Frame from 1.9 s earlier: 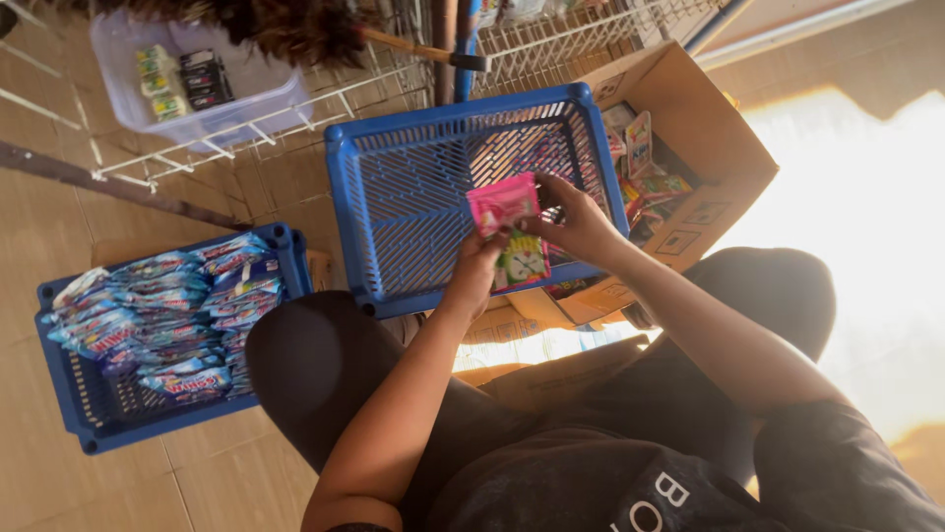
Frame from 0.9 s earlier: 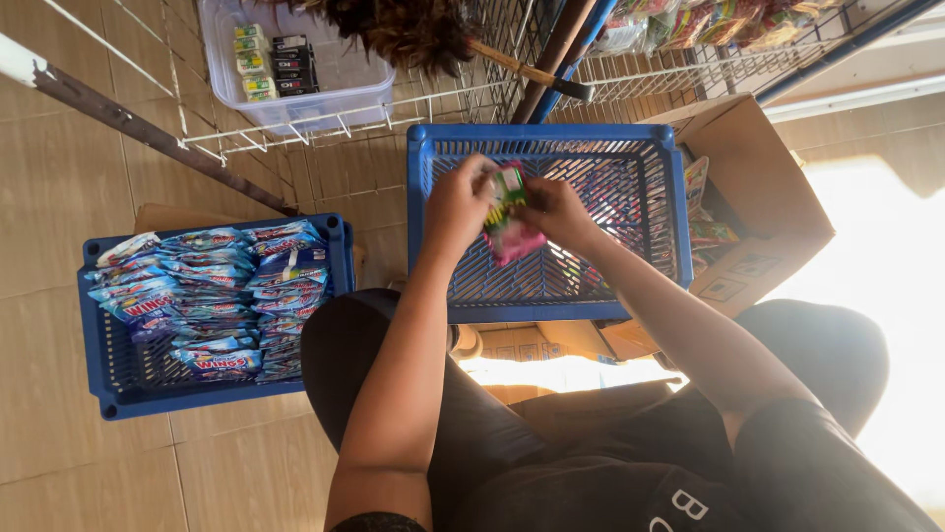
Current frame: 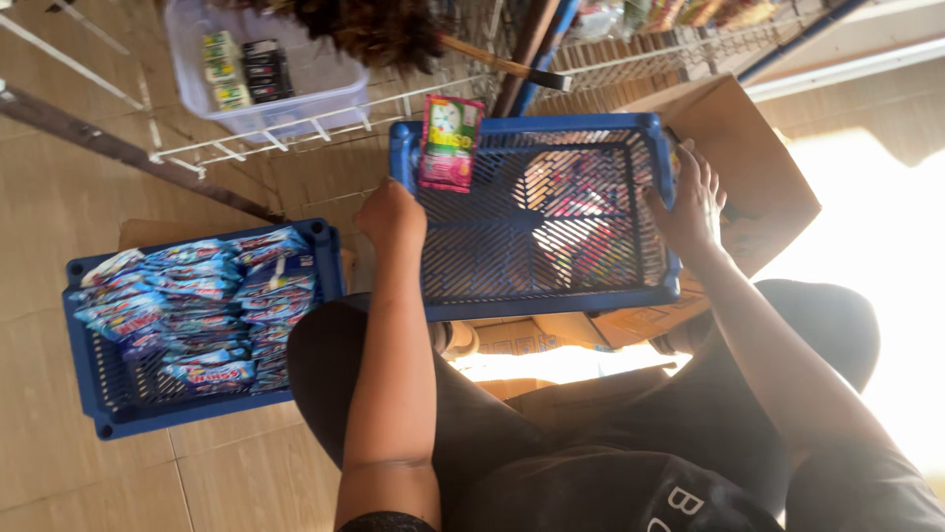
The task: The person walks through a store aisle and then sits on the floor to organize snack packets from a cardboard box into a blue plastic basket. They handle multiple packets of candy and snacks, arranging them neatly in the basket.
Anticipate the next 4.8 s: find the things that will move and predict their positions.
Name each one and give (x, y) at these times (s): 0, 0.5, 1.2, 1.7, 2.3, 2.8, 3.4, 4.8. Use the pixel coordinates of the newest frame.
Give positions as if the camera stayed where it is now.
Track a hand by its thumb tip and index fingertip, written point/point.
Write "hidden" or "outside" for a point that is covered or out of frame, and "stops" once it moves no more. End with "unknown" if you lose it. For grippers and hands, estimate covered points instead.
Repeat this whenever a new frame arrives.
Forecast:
blue slotted plastic basket: (534, 216) (499, 231) (469, 226) (490, 221) stops
bunch of pink and green Rinso packets: hidden hidden (609, 213) (588, 233) (650, 128) (513, 197) (495, 196) (524, 222)
left hand: (403, 190)/(397, 188) (359, 213)/(342, 218) (325, 211)/(299, 214) (407, 216)/(365, 173) (512, 238)/(494, 209) (529, 207)/(504, 197) (483, 194)/(496, 184) (461, 194)/(527, 187)
right hand: (641, 188)/(680, 135) (598, 216)/(624, 166) (608, 240)/(616, 217) (578, 255)/(596, 246) (656, 167)/(659, 146) (519, 244)/(524, 195) (558, 211)/(545, 196) (544, 229)/(539, 198)

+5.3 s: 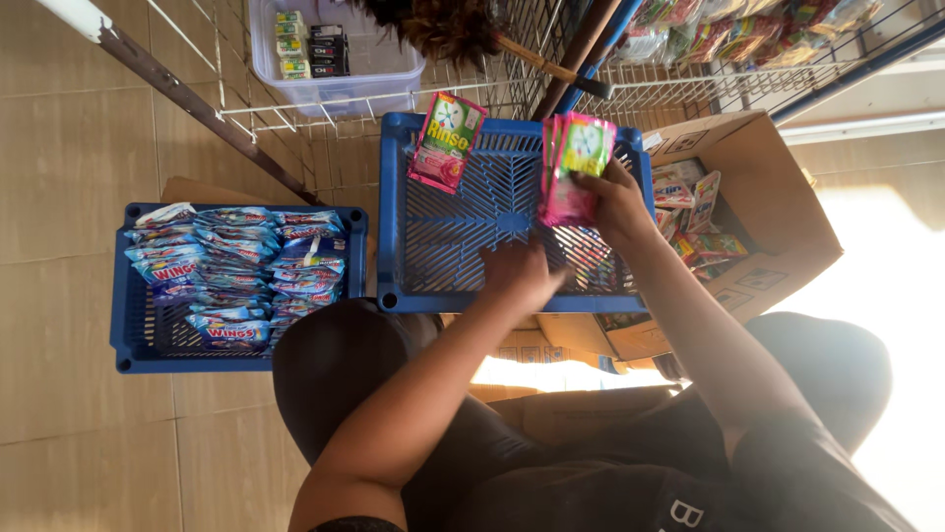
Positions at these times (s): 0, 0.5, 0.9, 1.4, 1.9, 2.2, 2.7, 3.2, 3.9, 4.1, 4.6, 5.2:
blue slotted plastic basket: (514, 216) (521, 218) (520, 222) (497, 224) (491, 229) (493, 229) (503, 227) (524, 219) (524, 219) (527, 221) (561, 231) (564, 230)
bunch of pink and green Rinso packets: (576, 170) (488, 145) (476, 145) (512, 154) stops
folded white Klin packets: (672, 194) (672, 194) (672, 194) (672, 194) (672, 194) (672, 194) (674, 195) (572, 211) (582, 245) (583, 247) (610, 212) (569, 167)
left hand: (576, 268)/(531, 236) (544, 314)/(535, 301) (537, 312)/(531, 295) (536, 328)/(519, 287) (529, 323)/(512, 273) (533, 310)/(516, 267) (546, 298)/(531, 260) (539, 222)/(547, 210) (506, 197)/(492, 178) (415, 174)/(366, 154) (446, 202)/(417, 189) (446, 195)/(427, 185)
right hand: (572, 172)/(572, 145) (474, 130)/(492, 98) (461, 144)/(516, 89) (523, 179)/(543, 139) (668, 241)/(659, 216) (660, 240)/(657, 208) (675, 197)/(687, 188) (606, 236)/(598, 219) (578, 251)/(573, 226) (581, 254)/(575, 226) (602, 220)/(607, 190) (557, 167)/(595, 134)

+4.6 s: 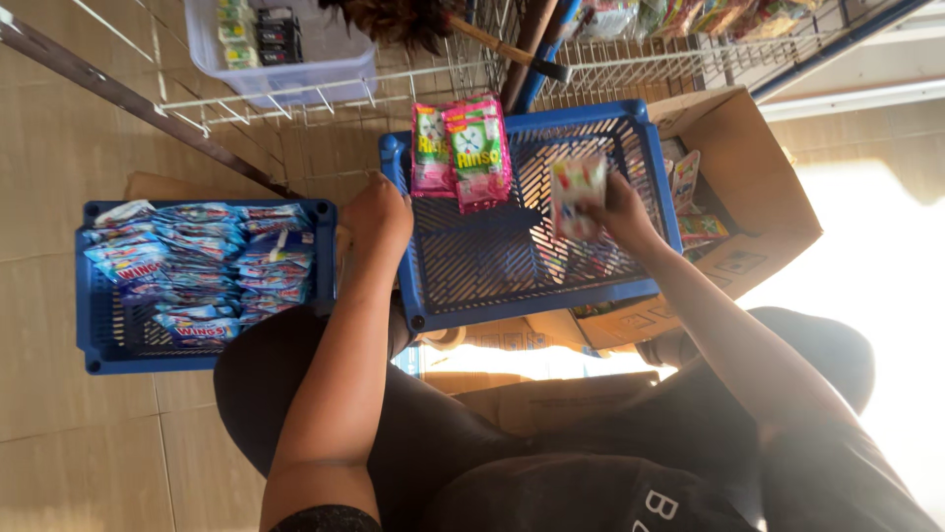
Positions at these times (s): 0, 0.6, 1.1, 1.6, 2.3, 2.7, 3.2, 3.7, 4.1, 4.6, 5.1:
blue slotted plastic basket: (532, 216) (532, 216) (532, 217) (535, 216) (528, 221) (477, 224) (460, 226) (465, 224) (487, 220) (493, 219) (495, 217)
bunch of pink and green Rinso packets: (477, 152) (477, 152) (477, 152) (498, 149) (498, 147) (469, 152) stops
folded white Klin packets: (577, 197) (534, 150) (534, 149) (550, 159) (550, 159) (530, 159) (527, 149) stops
folded white Klin packets: (651, 167) (651, 167) (651, 167) (651, 167) (651, 167) (651, 167) (646, 165) (673, 164) (632, 178) (558, 154) (575, 137)
left hand: (410, 188)/(380, 176) (408, 181)/(388, 172) (402, 182)/(390, 169) (405, 183)/(396, 173) (402, 179)/(391, 177) (369, 183)/(341, 177) (346, 192)/(312, 186) (354, 188)/(322, 185) (368, 179)/(344, 177) (359, 176)/(348, 168) (367, 179)/(353, 169)
right hand: (571, 204)/(577, 173) (524, 150)/(563, 114) (479, 211)/(473, 159) (470, 197)/(460, 147) (437, 193)/(432, 131) (502, 177)/(536, 123) (643, 210)/(628, 177) (684, 153)/(693, 125) (654, 168)/(653, 136) (566, 141)/(570, 99) (559, 182)/(540, 151)

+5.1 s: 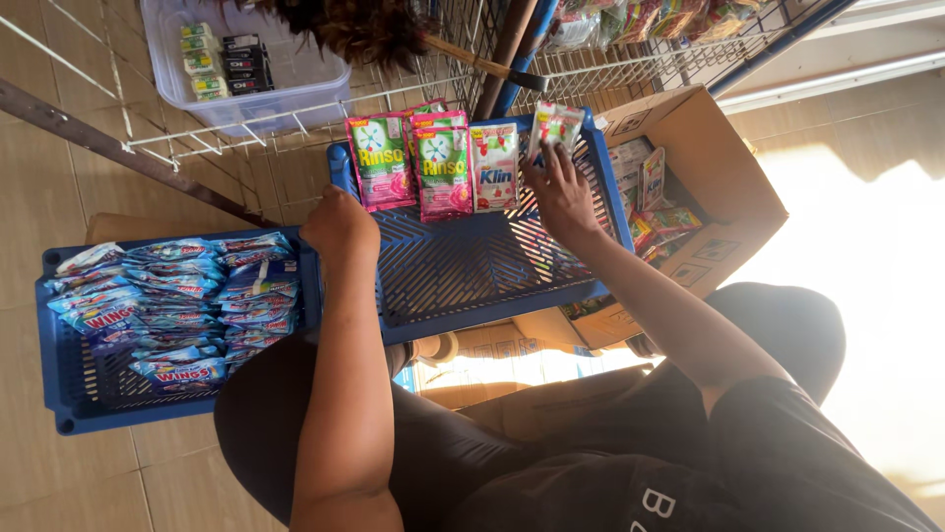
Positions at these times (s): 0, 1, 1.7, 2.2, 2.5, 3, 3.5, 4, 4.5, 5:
blue slotted plastic basket: (480, 225) (461, 228) (444, 242) (459, 232) (472, 229) (492, 220) (507, 218) (510, 218) stops
folded white Klin packets: (552, 140) (602, 134) stops
long strip of white Klin packets: (651, 179) (651, 179) (654, 172) (660, 174) (681, 155) (680, 204) (798, 221) (763, 207) (752, 196) (697, 196)
left hand: (348, 197)/(332, 188) (364, 197)/(325, 203) (356, 217)/(299, 197) (380, 203)/(309, 165) (388, 196)/(315, 154) (403, 189)/(329, 147) (387, 195)/(371, 203) (400, 190)/(372, 191) (404, 187)/(370, 192) (413, 183)/(362, 156)
right hand: (538, 185)/(517, 157) (545, 182)/(545, 147) (646, 189)/(632, 162) (656, 143)/(656, 136) (717, 118)/(728, 118) (702, 176)/(698, 169) (911, 181)/(917, 169) (845, 174)/(850, 166) (850, 164)/(852, 154) (745, 167)/(748, 158)

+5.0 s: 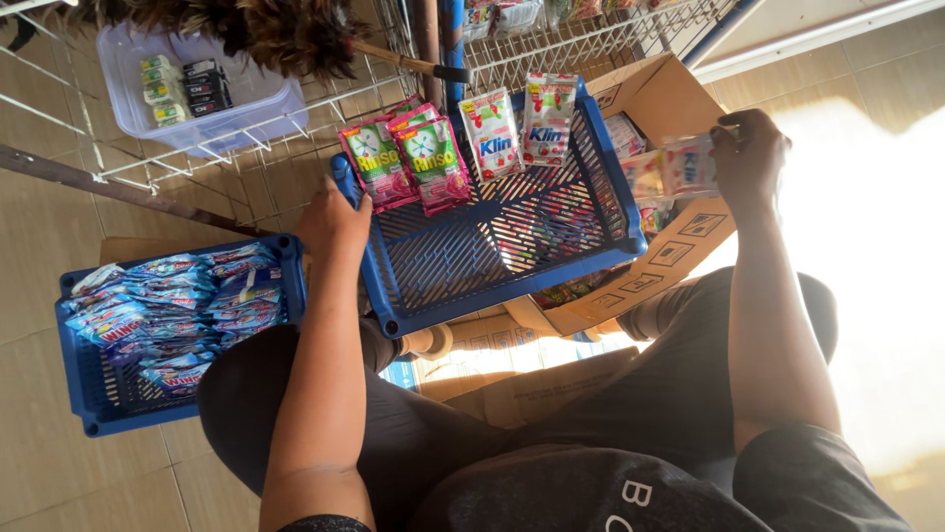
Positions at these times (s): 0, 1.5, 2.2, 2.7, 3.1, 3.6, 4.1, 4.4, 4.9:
folded white Klin packets: (548, 120) (547, 177) (521, 233) (516, 257) (526, 249) (528, 235) (523, 253) (531, 242) (523, 188)
long strip of white Klin packets: (672, 171) (648, 181) stops
left hand: (374, 187)/(323, 166) (532, 194)/(514, 164) (498, 235)/(497, 224) (496, 269)/(493, 248) (505, 241)/(508, 237) (521, 219)/(517, 219) (524, 242)/(522, 248) (518, 227)/(516, 227) (501, 189)/(514, 195)
right hand: (719, 136)/(723, 126) (570, 177)/(563, 160) (522, 247)/(525, 223) (516, 268)/(511, 255) (528, 246)/(525, 239) (522, 227)/(519, 230) (525, 236)/(520, 245) (523, 227)/(518, 224) (546, 185)/(545, 185)

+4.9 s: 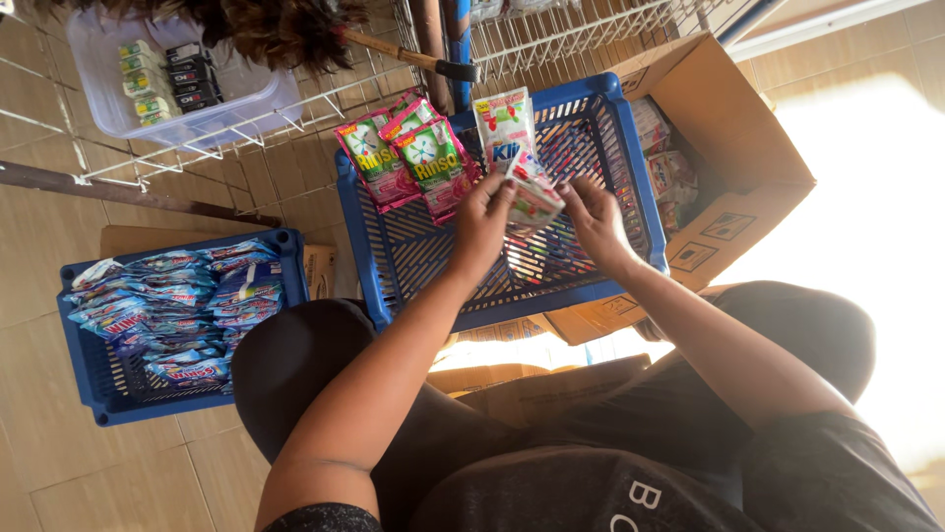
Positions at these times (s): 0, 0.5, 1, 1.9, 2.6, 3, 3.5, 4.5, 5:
folded white Klin packets: (532, 197) (557, 208) (525, 254) (515, 229) (513, 228) (542, 254) (554, 248) (549, 257) (545, 232)
left hand: (509, 187)/(523, 192) (527, 210)/(499, 218) (537, 248)/(522, 238) (502, 215)/(504, 208) (504, 220)/(506, 215) (517, 234)/(519, 230) (548, 221)/(544, 224) (517, 240)/(523, 244) (538, 219)/(535, 216)
right hand: (558, 184)/(558, 182) (563, 183)/(557, 184) (542, 237)/(532, 219) (572, 241)/(554, 220) (566, 230)/(562, 213) (541, 239)/(541, 229) (556, 222)/(554, 227) (546, 246)/(544, 240) (555, 240)/(547, 222)

